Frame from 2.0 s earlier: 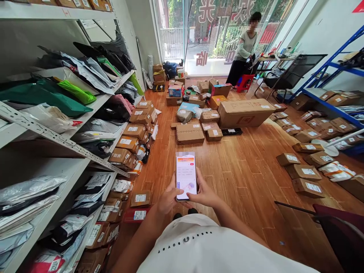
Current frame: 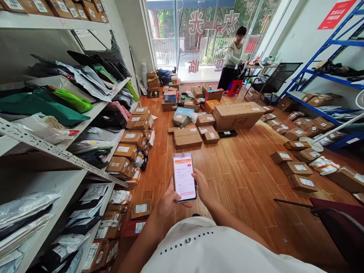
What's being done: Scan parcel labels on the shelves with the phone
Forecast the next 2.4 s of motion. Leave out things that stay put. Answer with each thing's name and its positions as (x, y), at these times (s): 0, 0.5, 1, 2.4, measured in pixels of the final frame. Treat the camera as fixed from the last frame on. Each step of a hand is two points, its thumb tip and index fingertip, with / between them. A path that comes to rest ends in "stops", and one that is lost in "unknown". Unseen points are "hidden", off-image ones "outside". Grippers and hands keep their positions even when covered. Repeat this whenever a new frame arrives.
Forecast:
smartphone: (184, 178) (185, 153) (179, 107) (152, 74)
left hand: (180, 196)/(176, 169) (182, 164)/(181, 149) (176, 110)/(174, 108) (132, 79)/(130, 81)
right hand: (190, 172)/(185, 172) (189, 147)/(186, 149) (178, 108)/(178, 104) (153, 72)/(151, 74)

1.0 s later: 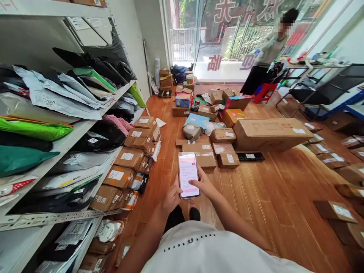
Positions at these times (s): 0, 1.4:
smartphone: (189, 175) (161, 79)
lime green mailer bag: (137, 96) (137, 87)
left hand: (182, 191)/(181, 168) (137, 83)/(135, 85)
right hand: (188, 181)/(188, 167) (163, 77)/(159, 78)

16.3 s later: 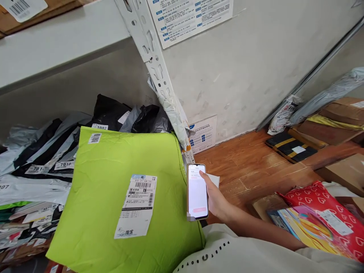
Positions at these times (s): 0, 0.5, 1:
smartphone: (197, 192) (196, 182) (195, 196)
right hand: (199, 171)/(191, 177) (203, 167)/(191, 172) (191, 184)/(183, 190)

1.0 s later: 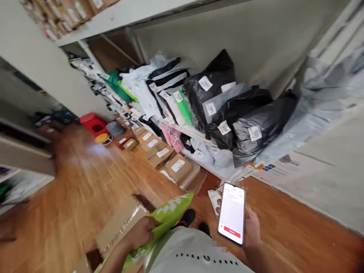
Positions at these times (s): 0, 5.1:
smartphone: (232, 213) (45, 193)
lime green mailer bag: (160, 221) (4, 173)
left hand: (148, 238)/(158, 237) outside
right hand: (238, 201)/(223, 194) (45, 192)/(54, 185)

